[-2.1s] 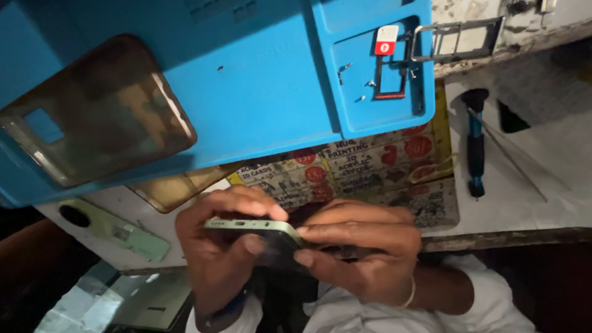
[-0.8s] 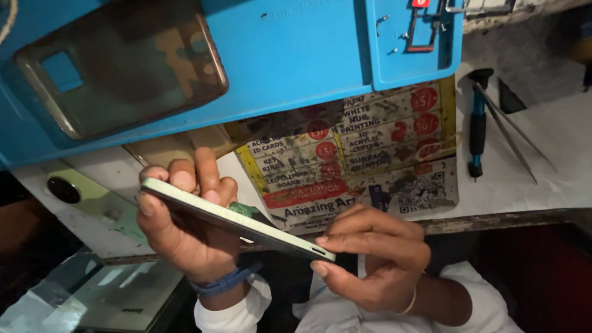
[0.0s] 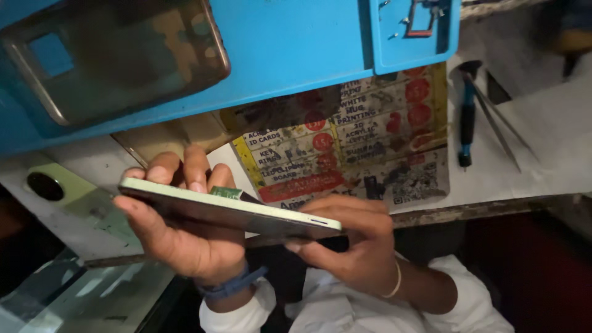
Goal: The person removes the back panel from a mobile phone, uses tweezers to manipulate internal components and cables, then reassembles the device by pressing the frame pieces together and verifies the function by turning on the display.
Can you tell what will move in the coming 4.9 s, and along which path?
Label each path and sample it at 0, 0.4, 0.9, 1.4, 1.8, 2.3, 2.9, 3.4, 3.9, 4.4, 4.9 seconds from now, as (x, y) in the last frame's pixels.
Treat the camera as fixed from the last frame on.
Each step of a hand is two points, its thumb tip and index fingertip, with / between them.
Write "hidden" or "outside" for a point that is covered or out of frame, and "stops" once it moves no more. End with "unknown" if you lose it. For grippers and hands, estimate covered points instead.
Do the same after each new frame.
green-framed smartphone: (231, 211) (277, 211) (268, 200) (261, 202) (259, 207) (265, 213) (268, 218) (254, 203) (304, 216) (292, 219) (288, 219)
left hand: (127, 206)/(150, 193) (221, 226)/(204, 188) (268, 212)/(262, 169) (268, 211)/(229, 155) (269, 213)/(229, 164) (285, 232)/(241, 163) (288, 236)/(248, 163) (265, 214)/(218, 170) (253, 204)/(241, 196) (272, 222)/(264, 214) (269, 222)/(256, 210)
right hand: (297, 249)/(302, 222) (332, 215)/(332, 202) (307, 223)/(314, 177) (303, 240)/(312, 210) (302, 239)/(308, 209) (315, 233)/(309, 217) (311, 233)/(309, 222) (311, 241)/(315, 217) (349, 213)/(344, 209) (320, 220)/(320, 211) (325, 218)/(323, 210)

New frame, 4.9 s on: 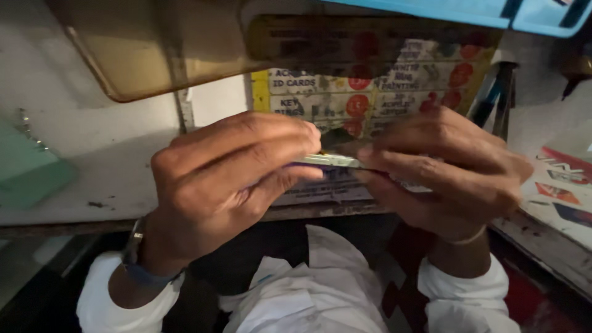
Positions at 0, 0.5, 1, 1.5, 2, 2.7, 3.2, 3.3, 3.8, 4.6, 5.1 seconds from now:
green-framed smartphone: (331, 162) (300, 162) (302, 162) (359, 163) (371, 161) (346, 147) (243, 190) (242, 197) (242, 204) (244, 199) (236, 213)
left hand: (308, 163)/(305, 143) (267, 155)/(268, 148) (278, 153)/(279, 144) (334, 170)/(331, 159) (336, 169)/(332, 157) (285, 144)/(274, 73) (106, 222)/(284, 149) (94, 226)/(280, 158) (118, 254)/(265, 132) (126, 250)/(266, 122) (121, 267)/(260, 136)
right hand: (361, 169)/(378, 154) (325, 169)/(332, 161) (322, 170)/(331, 159) (386, 178)/(413, 160) (417, 183)/(441, 163) (399, 168)/(420, 142) (307, 233)/(303, 204) (303, 240)/(301, 210) (302, 250)/(301, 212) (304, 244)/(298, 207) (297, 247)/(291, 210)

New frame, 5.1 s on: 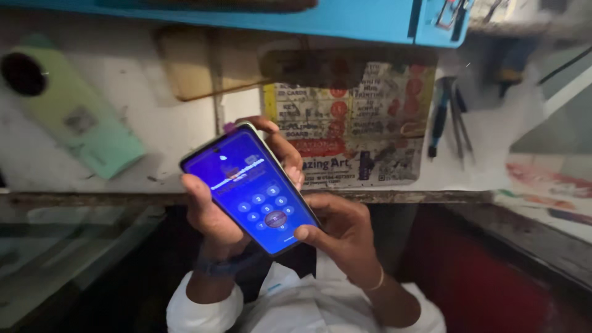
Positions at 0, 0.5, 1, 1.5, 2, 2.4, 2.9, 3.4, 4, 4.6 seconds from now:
green-framed smartphone: (251, 190) (204, 221) (170, 247) (185, 244) (191, 203) (171, 198) (182, 198) (220, 195) (293, 199) (284, 203)
thin tan rubber band: hidden hidden hidden hidden hidden hidden hidden hidden (351, 200) (339, 219)
left hand: (178, 188)/(272, 133) (77, 222)/(204, 150) (1, 278)/(148, 177) (26, 254)/(180, 171) (150, 196)/(200, 155) (166, 187)/(193, 158) (188, 189)/(207, 163) (234, 182)/(244, 162) (338, 215)/(334, 193) (329, 211)/(321, 194)
right hand: (298, 231)/(295, 203) (268, 241)/(260, 218) (251, 257)/(244, 229) (255, 264)/(248, 235) (257, 227)/(250, 201) outside outside (375, 61)/(360, 56) (359, 201)/(362, 190) (348, 223)/(370, 205)

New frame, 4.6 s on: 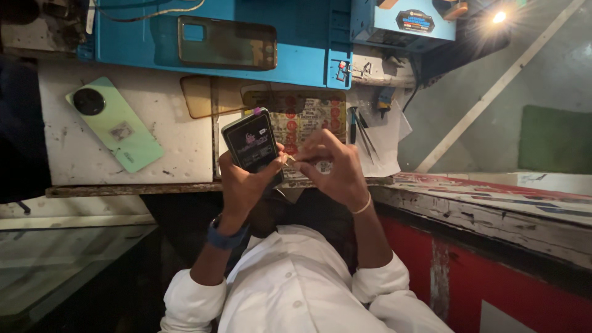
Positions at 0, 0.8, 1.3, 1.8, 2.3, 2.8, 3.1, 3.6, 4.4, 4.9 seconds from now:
green-framed smartphone: (254, 153) (280, 182) (282, 195) (256, 173) (253, 161) (176, 77) (166, 76) (219, 97) (257, 149) (251, 159)
thin tan rubber band: (290, 161) (310, 158) (305, 161) (267, 162) (262, 158) (242, 122) (260, 99) (246, 107) hidden hidden
left hand: (283, 156)/(277, 144) (296, 194)/(298, 183) (285, 171)/(281, 162) (234, 138)/(238, 143) (246, 141)/(274, 139) (168, 56)/(184, 49) (166, 64)/(182, 46) (210, 88)/(194, 59) (257, 141)/(255, 116) (266, 162)/(271, 134)
right hand: (296, 166)/(306, 148) (304, 167)/(307, 145) (301, 166)/(304, 155) (277, 197)/(276, 192) (282, 190)/(280, 187) (361, 201)/(352, 202) (350, 129)/(365, 89) (278, 145)/(278, 128) (276, 137)/(273, 121) (279, 156)/(271, 144)

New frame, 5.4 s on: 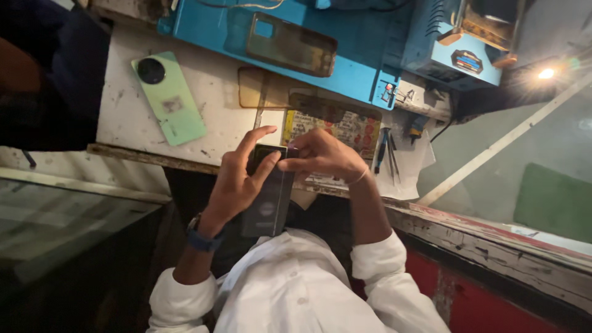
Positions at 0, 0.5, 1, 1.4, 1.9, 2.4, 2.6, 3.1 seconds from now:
green-framed smartphone: (269, 190) (265, 168) (219, 171) (226, 177) (249, 169) (296, 175) (273, 160) (279, 177)
thin tan rubber band: (281, 190) (252, 166) (206, 176) (215, 181) (237, 169) (293, 164) (261, 162) (272, 167)
thin tan rubber band: hidden hidden hidden hidden hidden (326, 149) (298, 153) (312, 146)
left hand: (274, 155)/(267, 127) (259, 195)/(257, 153) (234, 177)/(231, 157) (240, 180)/(237, 161) (249, 157)/(252, 156) (304, 166)/(306, 160) (277, 138)/(277, 152) (286, 162)/(287, 158)
right hand: (284, 171)/(293, 165) (267, 131)/(259, 115) unknown

